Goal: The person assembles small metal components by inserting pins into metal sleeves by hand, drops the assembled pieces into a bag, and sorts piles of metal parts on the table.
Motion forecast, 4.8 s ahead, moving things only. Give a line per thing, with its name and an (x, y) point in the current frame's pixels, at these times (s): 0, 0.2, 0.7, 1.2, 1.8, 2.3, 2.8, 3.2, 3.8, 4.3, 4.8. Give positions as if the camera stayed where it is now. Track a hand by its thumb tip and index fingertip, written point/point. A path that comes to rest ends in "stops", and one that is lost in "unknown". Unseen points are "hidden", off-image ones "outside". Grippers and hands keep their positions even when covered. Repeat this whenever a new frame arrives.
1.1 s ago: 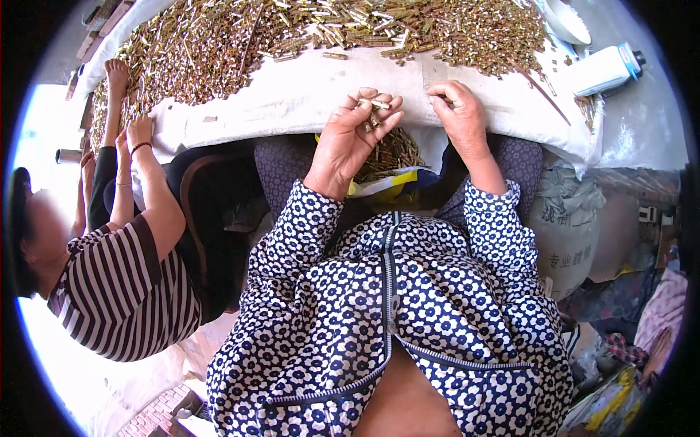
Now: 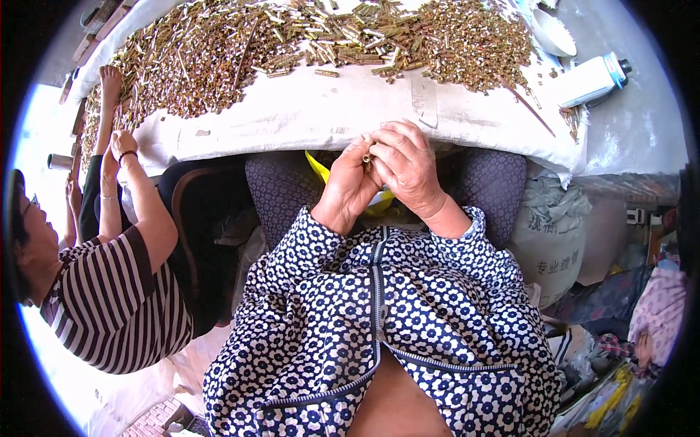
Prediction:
handful of brass sleeves: (367, 160) (376, 170) (401, 194) (400, 194) hidden hidden hidden hidden hidden hidden hidden
brass metal sleeve: (384, 153) (388, 159) (391, 114) (383, 141) hidden hidden hidden hidden hidden hidden hidden
brass metal sleeve: hidden hidden hidden hidden hidden hidden (361, 92) (373, 108) (380, 112) hidden hidden
left hand: (364, 137)/(382, 133) (373, 142)/(391, 143) (392, 217)/(391, 208) (391, 209)/(391, 201) (387, 205)/(391, 194) (366, 73)/(368, 73) (361, 91)/(365, 83) (363, 102)/(368, 98) (366, 105)/(372, 106) (389, 115)/(389, 113) (389, 110)/(390, 105)
right hand: (378, 158)/(375, 147) (394, 151)/(395, 139) (408, 132)/(405, 117) (398, 142)/(397, 135) (419, 93)/(410, 85) (427, 94)/(424, 92) (411, 106)/(408, 101) (395, 117)/(394, 111) (394, 117)/(393, 110) (400, 125)/(400, 119) (445, 101)/(445, 90)

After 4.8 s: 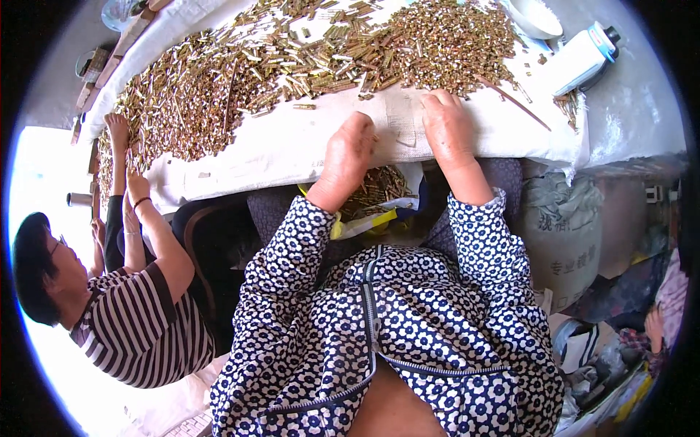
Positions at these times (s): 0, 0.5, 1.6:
left hand: (371, 131)/(370, 126) (364, 84)/(361, 72) (353, 128)/(356, 129)
right hand: (429, 110)/(427, 99) (428, 116)/(422, 111) (382, 139)/(379, 132)

